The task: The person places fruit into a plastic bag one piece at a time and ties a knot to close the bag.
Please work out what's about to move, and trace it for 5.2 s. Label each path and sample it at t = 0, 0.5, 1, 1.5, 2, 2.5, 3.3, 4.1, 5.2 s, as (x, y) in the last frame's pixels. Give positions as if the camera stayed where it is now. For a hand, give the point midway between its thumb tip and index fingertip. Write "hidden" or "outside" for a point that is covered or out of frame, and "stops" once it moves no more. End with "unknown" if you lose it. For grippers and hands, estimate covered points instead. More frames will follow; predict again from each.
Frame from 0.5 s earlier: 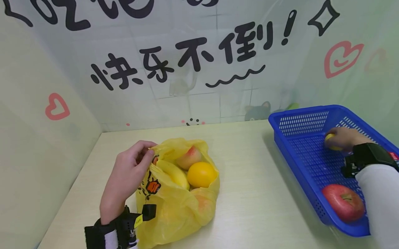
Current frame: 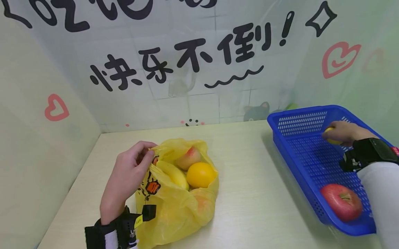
small yellow pear: (322, 133) (311, 123) (297, 110) (254, 129) (217, 160) (190, 175) hidden hidden (179, 183)

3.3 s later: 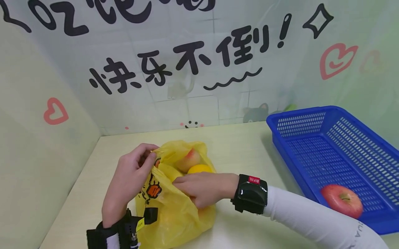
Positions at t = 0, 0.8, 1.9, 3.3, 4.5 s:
right hand: (172, 199) (172, 201) (204, 155) (314, 185) (314, 194)

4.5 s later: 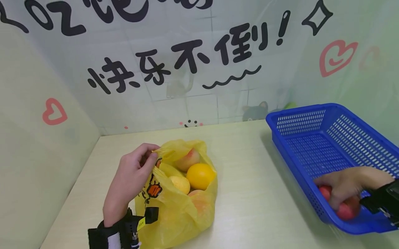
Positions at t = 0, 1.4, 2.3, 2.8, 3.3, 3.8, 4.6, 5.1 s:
red apple: (341, 201) (301, 153) (221, 154) (194, 161) (179, 164) (172, 168) (168, 165) (169, 165)
right hand: (314, 192) (283, 153) (211, 154) (185, 162) (172, 163) (166, 166) (163, 162) (164, 163)

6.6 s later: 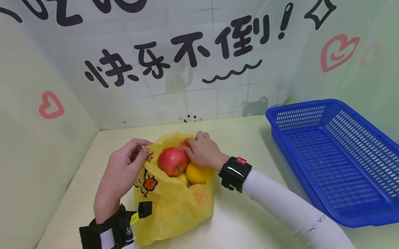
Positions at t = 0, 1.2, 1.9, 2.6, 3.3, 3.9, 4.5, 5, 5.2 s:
yellow plastic bag: (175, 192) (176, 188) (177, 190) (176, 190) (178, 186) (175, 180) stops
left hand: (151, 146) (154, 146) (154, 141) (147, 141) (155, 142) (199, 180) (187, 201) (197, 198) (196, 192)
right hand: (184, 146) (195, 136) (197, 128) (193, 148) (210, 123) (212, 118) (221, 120) (223, 120) (223, 123)

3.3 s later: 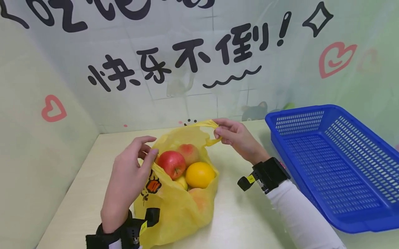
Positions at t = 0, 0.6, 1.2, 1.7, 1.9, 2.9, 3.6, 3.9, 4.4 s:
yellow plastic bag: (178, 190) (175, 183) (174, 181) (172, 181) (173, 180) (179, 175) (206, 179) (212, 183) (222, 190)
red apple: (171, 165) (171, 165) (171, 165) (171, 165) (171, 165) hidden (232, 162) (232, 165) (232, 169)
left hand: (156, 145) (199, 183) (186, 204) (197, 201) (196, 195) (192, 179) (97, 146) (122, 139) (172, 177)
right hand: (210, 126) (212, 122) (221, 124) (223, 124) (223, 127) (245, 121) (286, 101) (285, 101) (288, 106)

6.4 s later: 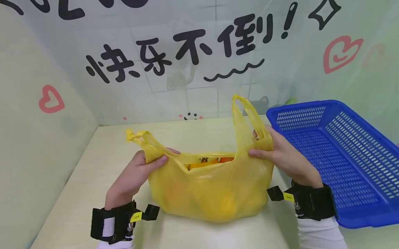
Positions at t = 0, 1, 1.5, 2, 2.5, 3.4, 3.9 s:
yellow plastic bag: (210, 185) (210, 178) (213, 180) (225, 172) (227, 179) (224, 180) (223, 183)
left hand: (171, 153) (171, 155) (172, 149) (183, 135) (186, 142) (201, 143) (220, 141)
right hand: (245, 141) (237, 136) (247, 134) (261, 122) (261, 130) (235, 130) (227, 140)

